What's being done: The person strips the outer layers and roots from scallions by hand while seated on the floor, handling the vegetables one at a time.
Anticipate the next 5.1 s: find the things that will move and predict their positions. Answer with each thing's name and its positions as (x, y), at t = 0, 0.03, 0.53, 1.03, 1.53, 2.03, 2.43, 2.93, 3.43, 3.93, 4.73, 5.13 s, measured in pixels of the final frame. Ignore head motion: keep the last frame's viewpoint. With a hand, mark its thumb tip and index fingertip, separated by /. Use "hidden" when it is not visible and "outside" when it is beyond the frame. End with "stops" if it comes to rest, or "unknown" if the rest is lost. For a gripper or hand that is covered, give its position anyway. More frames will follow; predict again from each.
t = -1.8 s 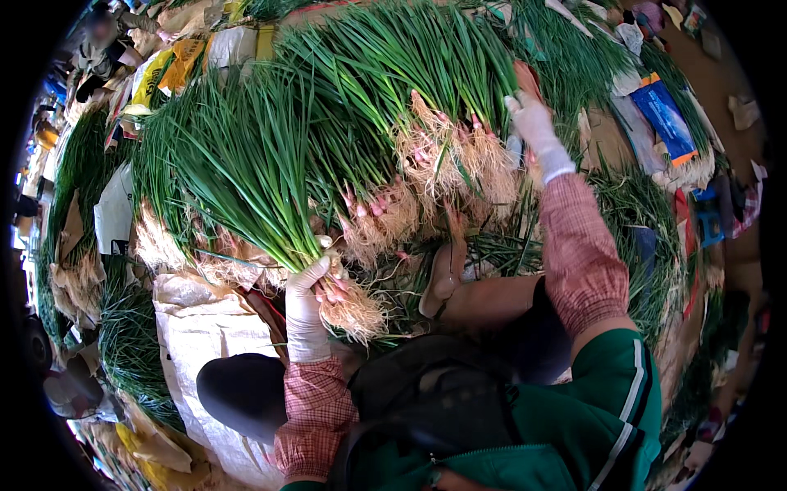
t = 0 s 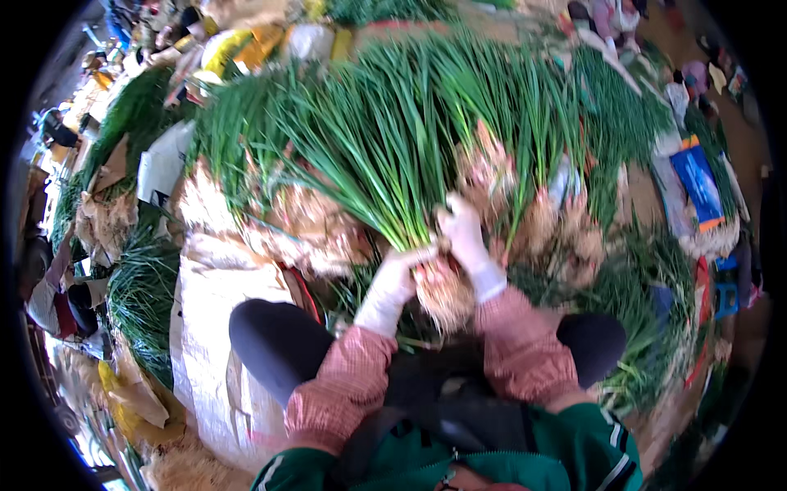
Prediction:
bunch of scallions: (391, 196) (390, 190) (368, 187) (354, 199) (359, 203) (376, 193) (347, 204) (322, 213) (307, 213) (304, 201) (392, 215) (381, 217)
left hand: (435, 249)/(442, 244) (434, 251)/(442, 245) (414, 244)/(420, 244) (398, 259)/(404, 253) (410, 265)/(408, 258) (415, 264)/(410, 257) (379, 250)/(390, 245) (367, 252)/(377, 250) (329, 255)/(342, 240) (333, 250)/(348, 230) (422, 266)/(432, 265) (379, 258)/(392, 250)
right hand: (434, 210)/(445, 203) (431, 211)/(441, 205) (445, 216)/(440, 218) (402, 231)/(410, 221) (404, 232)/(402, 235) (412, 235)/(408, 231) (408, 233)/(395, 230) (420, 213)/(404, 224) (392, 243)/(382, 242) (447, 330)/(446, 324) (449, 255)/(438, 262) (462, 221)/(459, 190)

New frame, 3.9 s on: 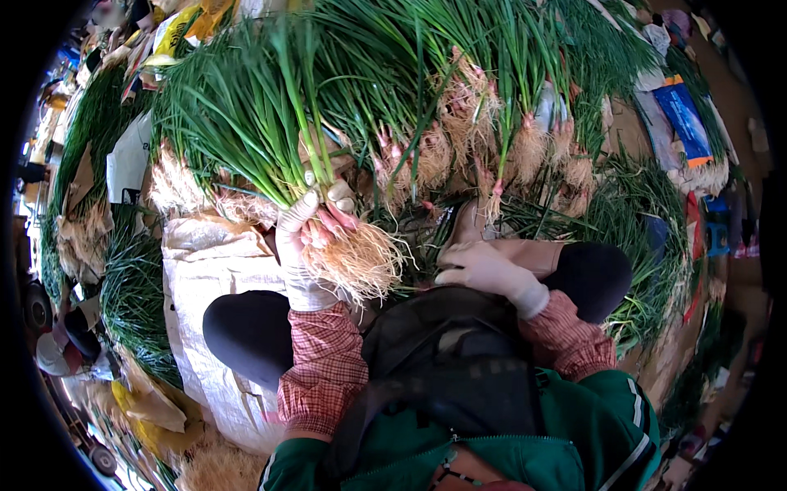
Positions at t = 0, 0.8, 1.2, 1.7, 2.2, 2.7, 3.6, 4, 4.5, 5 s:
bunch of scallions: (271, 147) (371, 151) (359, 151) (341, 145) (343, 137) (335, 129) (368, 143) (352, 151) (362, 152) (358, 154)
pink-bulbed scallion cluster: hidden hidden hidden (410, 121) (536, 98) (554, 93) (569, 107) stops
long-leaved scallion cluster: hidden hidden hidden hidden hidden hidden hidden (399, 119) (414, 125) (411, 122)
left hand: (309, 195)/(324, 172) (412, 203)/(422, 201) (363, 198)/(377, 186) (355, 200)/(373, 189) (390, 203)/(389, 192) (377, 195)/(373, 178) (416, 193)/(417, 189) (390, 202)/(390, 183) (423, 204)/(420, 194) (410, 205)/(412, 201)
right hand: (445, 271)/(444, 265) (438, 189)/(427, 197) (450, 147)/(442, 116) (420, 163)/(423, 149) (546, 133)/(542, 99) (564, 96)/(564, 86) (465, 139)/(452, 147) (416, 153)/(403, 153) (419, 160)/(411, 168) (408, 165)/(408, 163)

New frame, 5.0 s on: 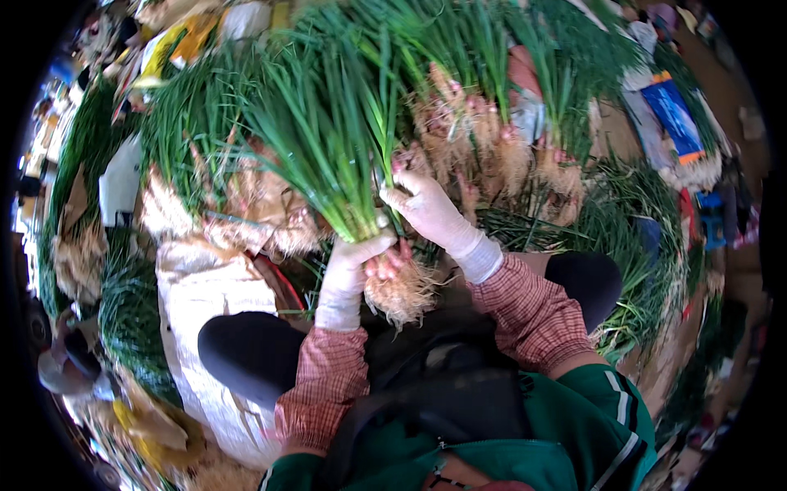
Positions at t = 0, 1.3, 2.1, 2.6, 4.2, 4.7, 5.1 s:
bunch of scallions: (334, 184) (258, 183) (364, 64) (326, 112) (264, 227) (260, 233) (274, 219)
pile of loose scallions: (440, 55) (440, 55) (438, 58) (361, 37) (278, 112) stops
long-leaved scallion cluster: (386, 147) (375, 86) hidden hidden hidden hidden hidden
left hand: (387, 232)/(390, 227) (320, 228)/(324, 226) (410, 105)/(407, 100) (422, 136)/(415, 120) (328, 251)/(336, 247) (316, 259)/(327, 251) (330, 249)/(339, 241)
right hand: (384, 192)/(386, 189) (410, 118)/(412, 104) (485, 71)/(484, 87) (364, 71)/(383, 28) (335, 223)/(346, 224) (348, 233)/(364, 224) (336, 220)/(346, 217)

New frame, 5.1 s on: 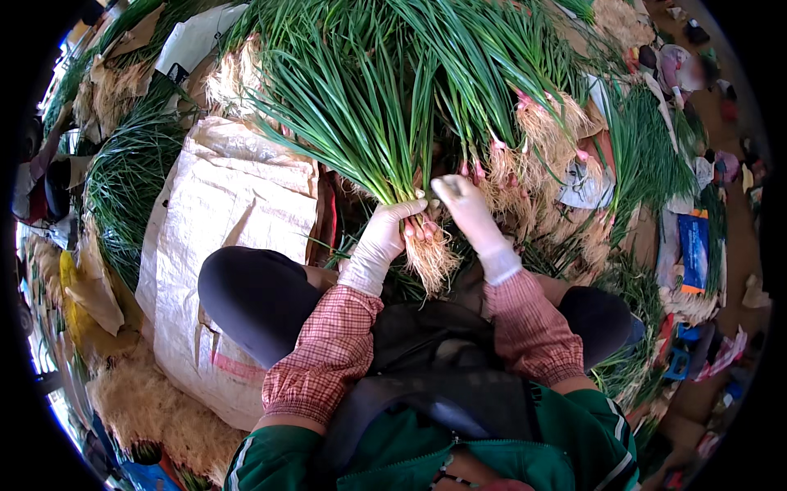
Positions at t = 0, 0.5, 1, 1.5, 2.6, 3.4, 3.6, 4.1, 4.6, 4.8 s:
left hand: (421, 202)/(428, 201) (420, 205)/(428, 202) (430, 196)/(439, 195) (419, 195)/(431, 207) (415, 195)/(430, 195) (409, 195)/(420, 208) (407, 199)/(426, 197) (406, 195)/(425, 186) (412, 199)/(427, 190) (411, 199)/(424, 189)
right hand: (438, 180)/(439, 184) (453, 144)/(470, 141) (438, 206)/(437, 207) (450, 222)/(453, 224) (465, 179)/(472, 177) (447, 179)/(430, 180) (451, 178)/(445, 186) (479, 172)/(490, 172) (444, 196)/(436, 183) (445, 191)/(448, 193)

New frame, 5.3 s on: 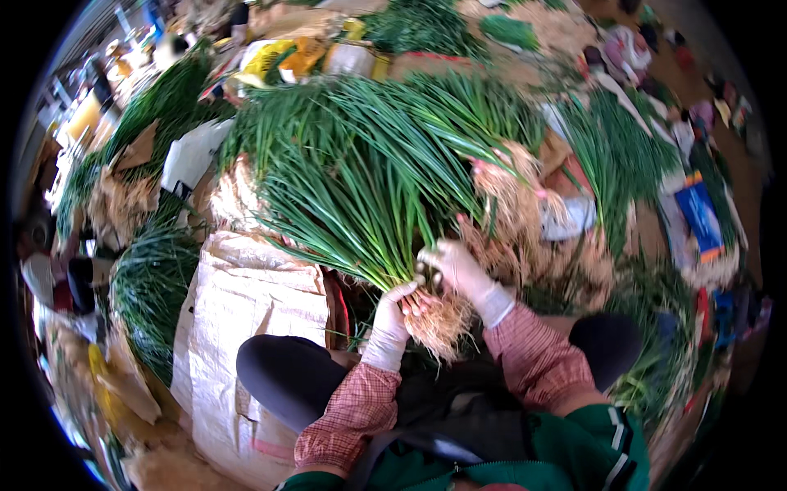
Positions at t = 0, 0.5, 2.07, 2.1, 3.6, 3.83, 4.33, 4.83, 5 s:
bunch of scallions: (366, 236) (359, 242) (363, 249) (361, 252) (370, 248) (366, 247) (349, 248) (365, 251) (363, 255)
thin scallion: (423, 227) (698, 273) hidden hidden hidden hidden hidden hidden hidden
left hand: (412, 284)/(423, 281) (369, 282)/(387, 265) (407, 288)/(414, 288) (407, 290)/(413, 291) (410, 287)/(421, 285) (399, 287)/(413, 274) (378, 281)/(397, 262) (391, 289)/(410, 281) (390, 292)/(413, 279)
right hand: (422, 254)/(425, 261) (688, 286)/(682, 286) (429, 252)/(424, 259) (421, 254)/(418, 261) (424, 261)/(416, 266) (435, 278)/(431, 278) (476, 250)/(477, 250) (418, 274)/(414, 280) (446, 275)/(446, 267)

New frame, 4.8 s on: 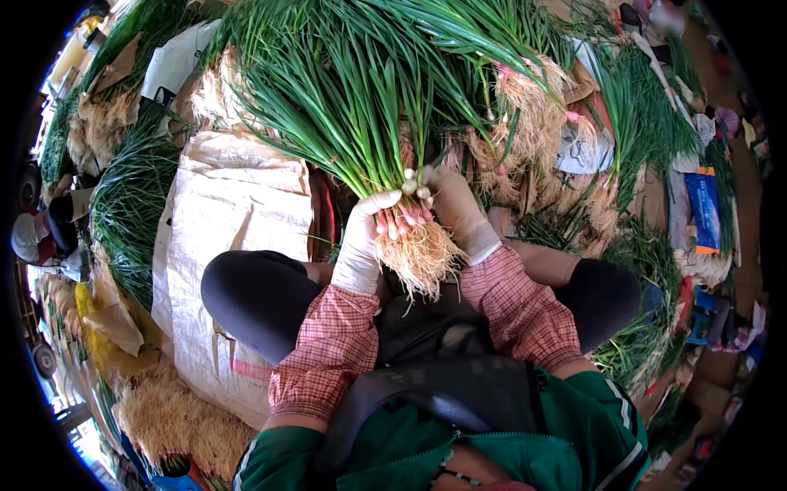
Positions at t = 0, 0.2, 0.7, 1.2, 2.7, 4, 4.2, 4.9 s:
bunch of scallions: (366, 141) (364, 146) (374, 147) (347, 137) (348, 152) (355, 149) (346, 143) (375, 126)
thin scallion: hidden hidden hidden hidden hidden (404, 125) (547, 106) (616, 128)
left hand: (393, 190)/(416, 183) (391, 193)/(419, 182) (412, 193)/(431, 191) (367, 180)/(404, 167) (369, 194)/(407, 172) (386, 198)/(414, 192) (379, 196)/(402, 181) (395, 177)/(430, 161)
right hand: (424, 178)/(417, 184) (456, 184)/(456, 176) (433, 170)/(438, 175) (483, 142)/(482, 140) (489, 152)/(493, 152) (412, 149)/(413, 150) (553, 124)/(542, 114) (626, 155)/(628, 139)

